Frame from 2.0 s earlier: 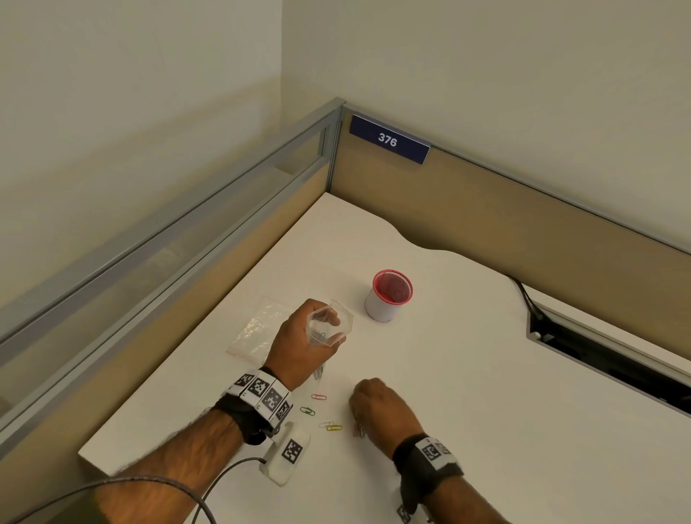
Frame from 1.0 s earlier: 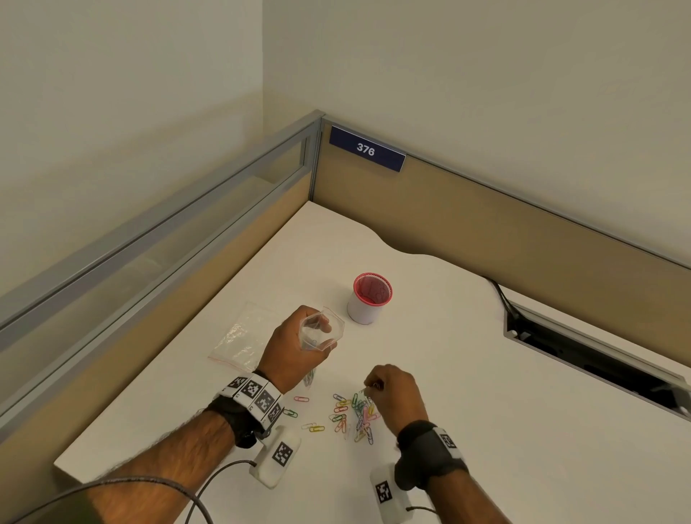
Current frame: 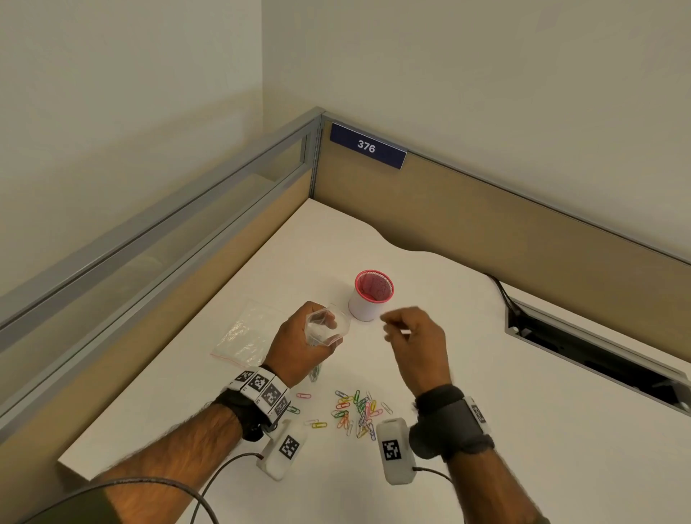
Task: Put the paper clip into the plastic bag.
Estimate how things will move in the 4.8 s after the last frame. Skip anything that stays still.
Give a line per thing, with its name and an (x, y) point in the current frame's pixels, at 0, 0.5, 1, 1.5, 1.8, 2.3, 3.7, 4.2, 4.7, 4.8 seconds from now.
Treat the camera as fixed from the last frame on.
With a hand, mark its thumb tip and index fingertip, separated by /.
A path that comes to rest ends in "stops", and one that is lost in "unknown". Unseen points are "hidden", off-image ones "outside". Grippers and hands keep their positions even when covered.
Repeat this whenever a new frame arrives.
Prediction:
clear zip plastic bag: (322, 335) (320, 333) (320, 334) (318, 330) (319, 330) (326, 333) (294, 323) (303, 329) stops
bunch of colored paper clips: (356, 413) (356, 413) (346, 406) (341, 402) (343, 404) (343, 404) (343, 404) (334, 410) (326, 413) (324, 408)
left hand: (338, 339)/(329, 322) (334, 339)/(325, 322) (334, 339)/(325, 323) (333, 336)/(324, 319) (334, 334)/(324, 318) (345, 339)/(338, 320) (308, 329)/(300, 311) (319, 333)/(309, 317) stops
right hand: (390, 327)/(383, 320) (361, 413)/(357, 404) (334, 423)/(351, 401) (352, 396)/(352, 402) (370, 370)/(373, 370) (332, 311)/(334, 312) (289, 401)/(287, 400) (347, 415)/(361, 388) (330, 398)/(336, 385) (316, 414)/(320, 396)

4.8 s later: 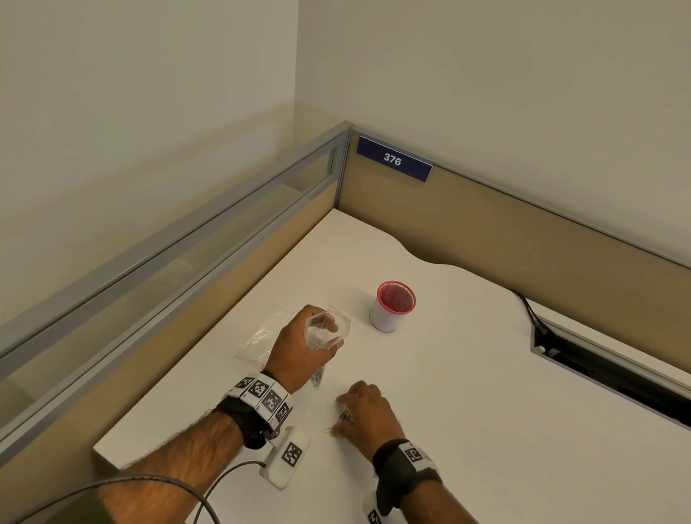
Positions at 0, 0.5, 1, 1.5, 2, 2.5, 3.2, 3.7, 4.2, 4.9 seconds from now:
bunch of colored paper clips: (344, 416) (358, 427) (367, 432) (361, 436) (361, 436) (361, 436) (361, 443) (367, 445) (361, 439) (373, 421)
left hand: (339, 342)/(330, 326) (343, 343)/(334, 327) (340, 345)/(332, 328) (351, 349)/(342, 331) (352, 347)/(342, 329) (343, 347)/(334, 330) (334, 342)/(326, 326) (346, 346)/(337, 329) stops
right hand: (335, 422)/(339, 404) (362, 445)/(355, 407) (372, 406)/(367, 405) (378, 329)/(377, 318) (373, 312)/(369, 302) (381, 394)/(372, 386) (368, 421)/(361, 422) (375, 439)/(370, 431) (363, 439)/(360, 434) (384, 418)/(376, 417)

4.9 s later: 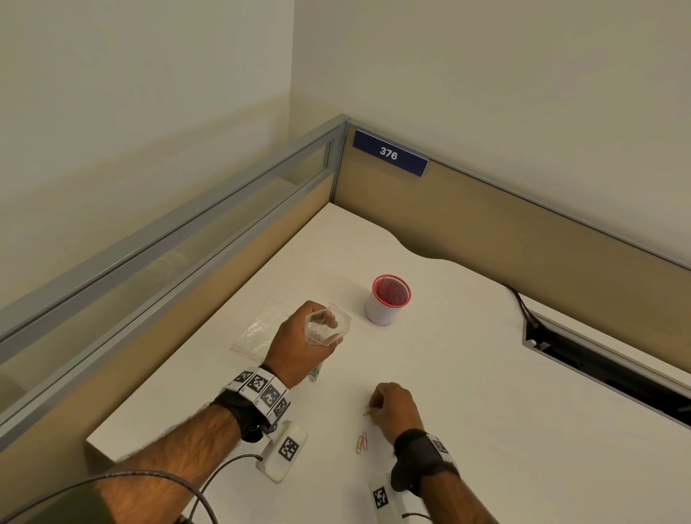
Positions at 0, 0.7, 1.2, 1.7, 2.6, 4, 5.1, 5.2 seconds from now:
clear zip plastic bag: (324, 333) (334, 333) (329, 336) (261, 335) (295, 351) (335, 330) (342, 338) (345, 337)
bunch of colored paper clips: (369, 411) (342, 315) (313, 386) (248, 403) (273, 435) (333, 377) stops
left hand: (338, 339)/(330, 322) (351, 339)/(344, 320) (343, 343)/(335, 326) (279, 338)/(266, 325) (310, 355)/(299, 340) (351, 333)/(342, 317) (361, 341)/(353, 322) (361, 341)/(352, 323)
right hand: (379, 409)/(371, 408) (346, 315)/(347, 312) (372, 318)/(365, 311) (315, 489)/(289, 454) (396, 420)/(385, 405) (357, 431)/(354, 436) (359, 317)/(356, 309) (367, 315)/(364, 308)

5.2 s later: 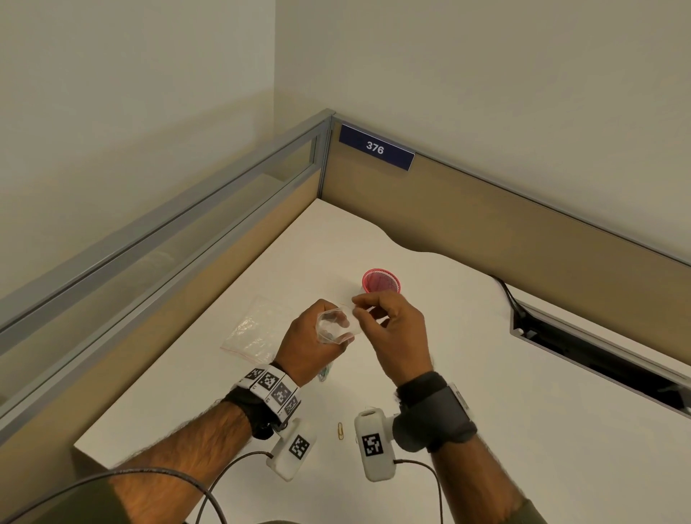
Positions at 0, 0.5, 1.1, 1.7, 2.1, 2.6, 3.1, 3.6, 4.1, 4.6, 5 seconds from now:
left hand: (351, 335)/(342, 318) (345, 337)/(335, 321) (345, 333)/(335, 318) (347, 333)/(338, 318) (337, 334)/(328, 318) (339, 336)/(329, 321) (339, 333)/(330, 318) stops
right hand: (356, 309)/(353, 302) (336, 434)/(357, 420) (353, 411)/(349, 412) (337, 312)/(336, 310) (368, 378)/(367, 370) (353, 416)/(356, 418) (354, 422)/(374, 416) (377, 401)/(368, 396) (379, 413)/(380, 404) (378, 406)/(378, 401) (374, 409)/(375, 403)

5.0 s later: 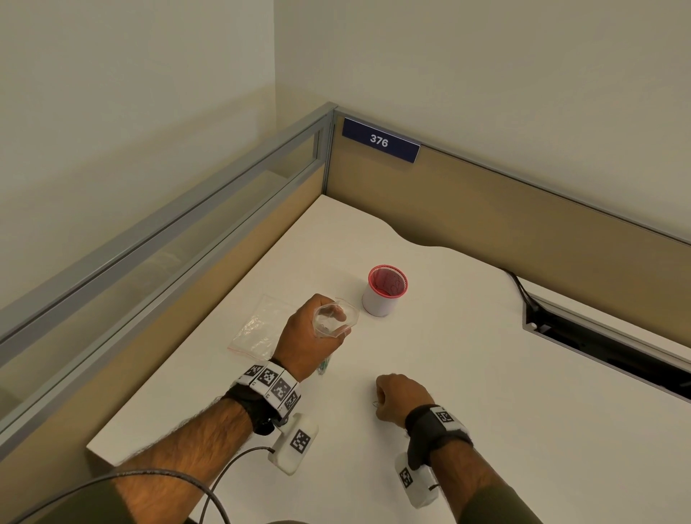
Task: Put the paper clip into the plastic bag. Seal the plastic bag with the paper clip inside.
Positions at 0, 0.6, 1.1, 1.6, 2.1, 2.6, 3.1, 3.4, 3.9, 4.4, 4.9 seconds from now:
clear zip plastic bag: (333, 325) (340, 328) (344, 329) (339, 329) (337, 327) (339, 326) (338, 328) (342, 329) (346, 333) (354, 343) (366, 351)
bunch of colored paper clips: (323, 365) (330, 368) (331, 370) (328, 370) (328, 368) (329, 367) (327, 369) (331, 371) (333, 375) (345, 382) (361, 363)
left hand: (346, 329)/(337, 314) (353, 333)/(345, 316) (357, 333)/(349, 317) (352, 334)/(343, 319) (351, 332)/(341, 316) (352, 330)/(343, 316) (351, 331)/(342, 317) (358, 335)/(348, 318) (362, 337)/(354, 319) (374, 350)/(363, 322) (367, 337)/(348, 317)
right hand: (383, 407)/(383, 402) (388, 319)/(384, 315) (379, 303)/(372, 298) (386, 400)/(389, 401) (377, 401)/(381, 394) (372, 403)/(380, 392) (390, 379)/(380, 371) (384, 319)/(379, 316) (365, 306)/(365, 296) (362, 318)/(366, 321) (398, 318)/(398, 320)

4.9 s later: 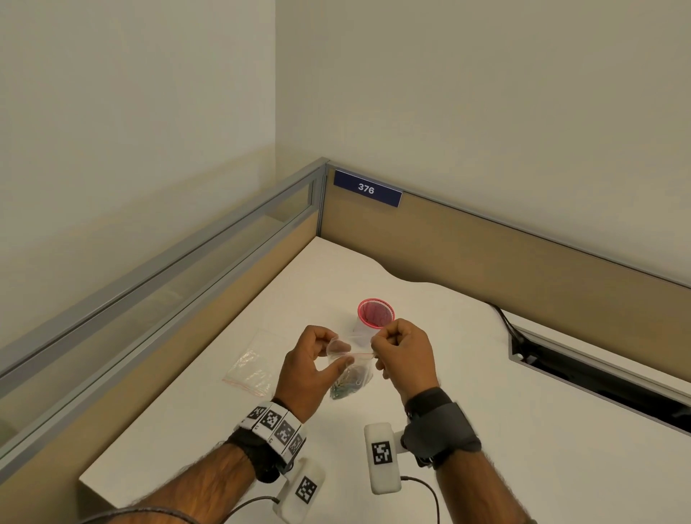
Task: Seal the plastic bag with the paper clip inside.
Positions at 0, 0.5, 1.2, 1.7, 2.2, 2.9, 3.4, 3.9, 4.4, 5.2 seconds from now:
clear zip plastic bag: (351, 373) (343, 365) (357, 358) (355, 353) (350, 356) (334, 359) (337, 362) (340, 358) (331, 345) (349, 359)
bunch of colored paper clips: (347, 385) (337, 379) (358, 375) (353, 369) (346, 370) (330, 372) (335, 375) (336, 371) (323, 360) (348, 370)
left hand: (352, 360)/(335, 341) (333, 342)/(343, 337) (335, 337)/(334, 333) (336, 332)/(329, 330) (334, 337)/(329, 336) (333, 339)/(333, 337) (336, 341)/(336, 339) (323, 331)/(324, 331) (316, 309)/(317, 313) (351, 331)/(351, 326)
right hand: (380, 341)/(380, 343) (384, 353)/(380, 338) (379, 344)/(374, 344) (382, 343)/(377, 343) (379, 343)/(375, 343) (335, 339)/(339, 336) (336, 341)/(343, 341) (364, 347)/(370, 346) (359, 341)/(359, 342) (366, 335)/(359, 331)

